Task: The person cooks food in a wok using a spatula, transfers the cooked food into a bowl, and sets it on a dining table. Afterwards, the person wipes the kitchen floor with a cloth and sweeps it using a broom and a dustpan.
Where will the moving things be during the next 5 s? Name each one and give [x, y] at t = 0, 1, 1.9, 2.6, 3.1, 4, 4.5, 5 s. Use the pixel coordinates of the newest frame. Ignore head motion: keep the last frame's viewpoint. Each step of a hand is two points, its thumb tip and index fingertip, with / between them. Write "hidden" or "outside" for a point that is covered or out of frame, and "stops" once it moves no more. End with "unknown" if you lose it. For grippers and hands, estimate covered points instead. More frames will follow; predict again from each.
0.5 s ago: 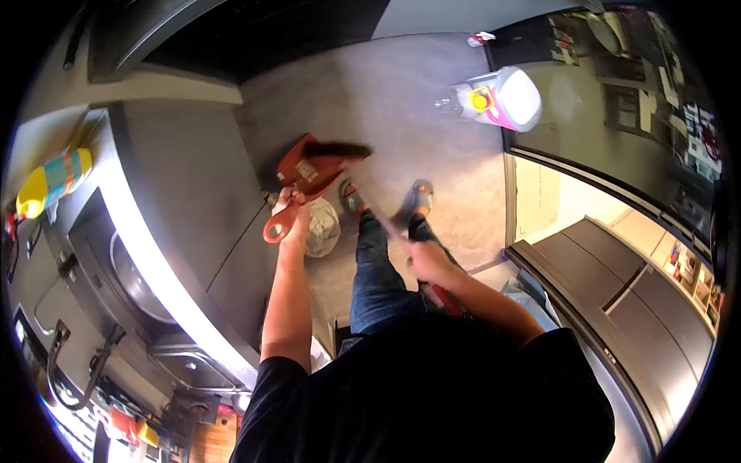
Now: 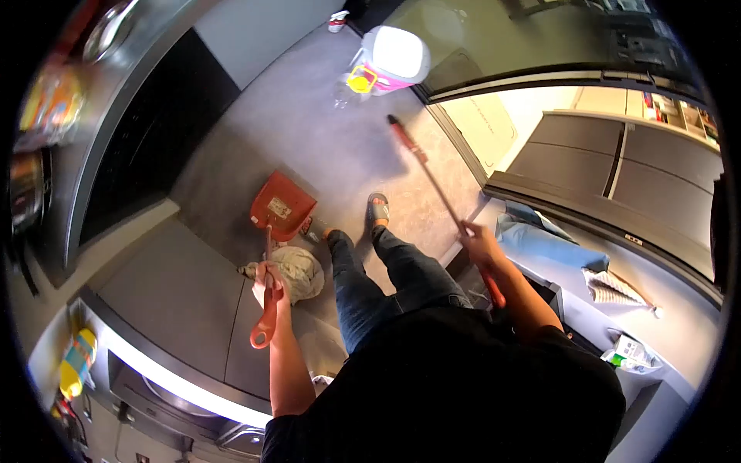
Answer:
red long-handled dustpan: [279, 213] [306, 171] [259, 117] [276, 85] [247, 115] [208, 175] [232, 159] [335, 101]
red broom with dark bristles: [441, 194] [423, 195] [378, 29] [372, 18] [292, 120] [269, 175] [376, 176] [494, 199]
left hand: [270, 265]/[274, 265] [308, 212]/[306, 210] [251, 171]/[255, 177] [258, 135]/[257, 134] [232, 147]/[228, 137] [202, 210]/[206, 209] [199, 211]/[207, 211] [197, 134]/[203, 163]
right hand: [462, 238]/[460, 225] [437, 230]/[432, 219] [426, 59]/[415, 52] [398, 41]/[394, 39] [350, 153]/[343, 142] [328, 217]/[318, 194] [439, 249]/[426, 222] [497, 229]/[495, 231]

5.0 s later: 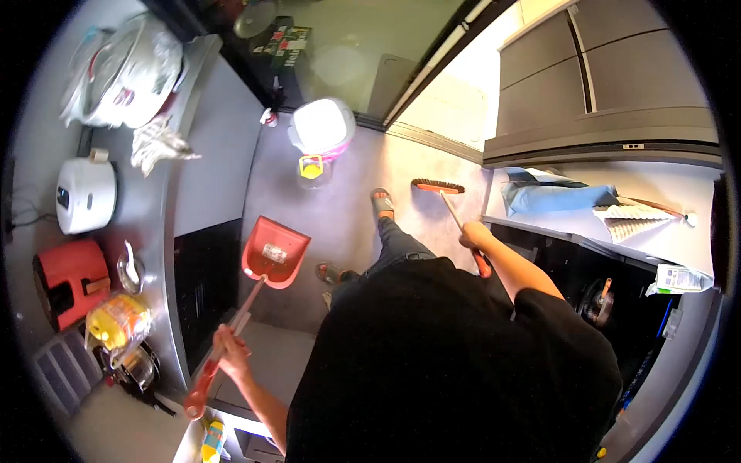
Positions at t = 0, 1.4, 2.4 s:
red long-handled dustpan: [271, 259] [295, 186] [306, 113]
red broom with dark bristles: [453, 213] [433, 196] [442, 180]
left hand: [221, 327]/[231, 332] [162, 316]/[186, 314] [189, 134]/[208, 147]
right hand: [465, 239]/[467, 238] [445, 212]/[447, 210] [445, 180]/[447, 184]

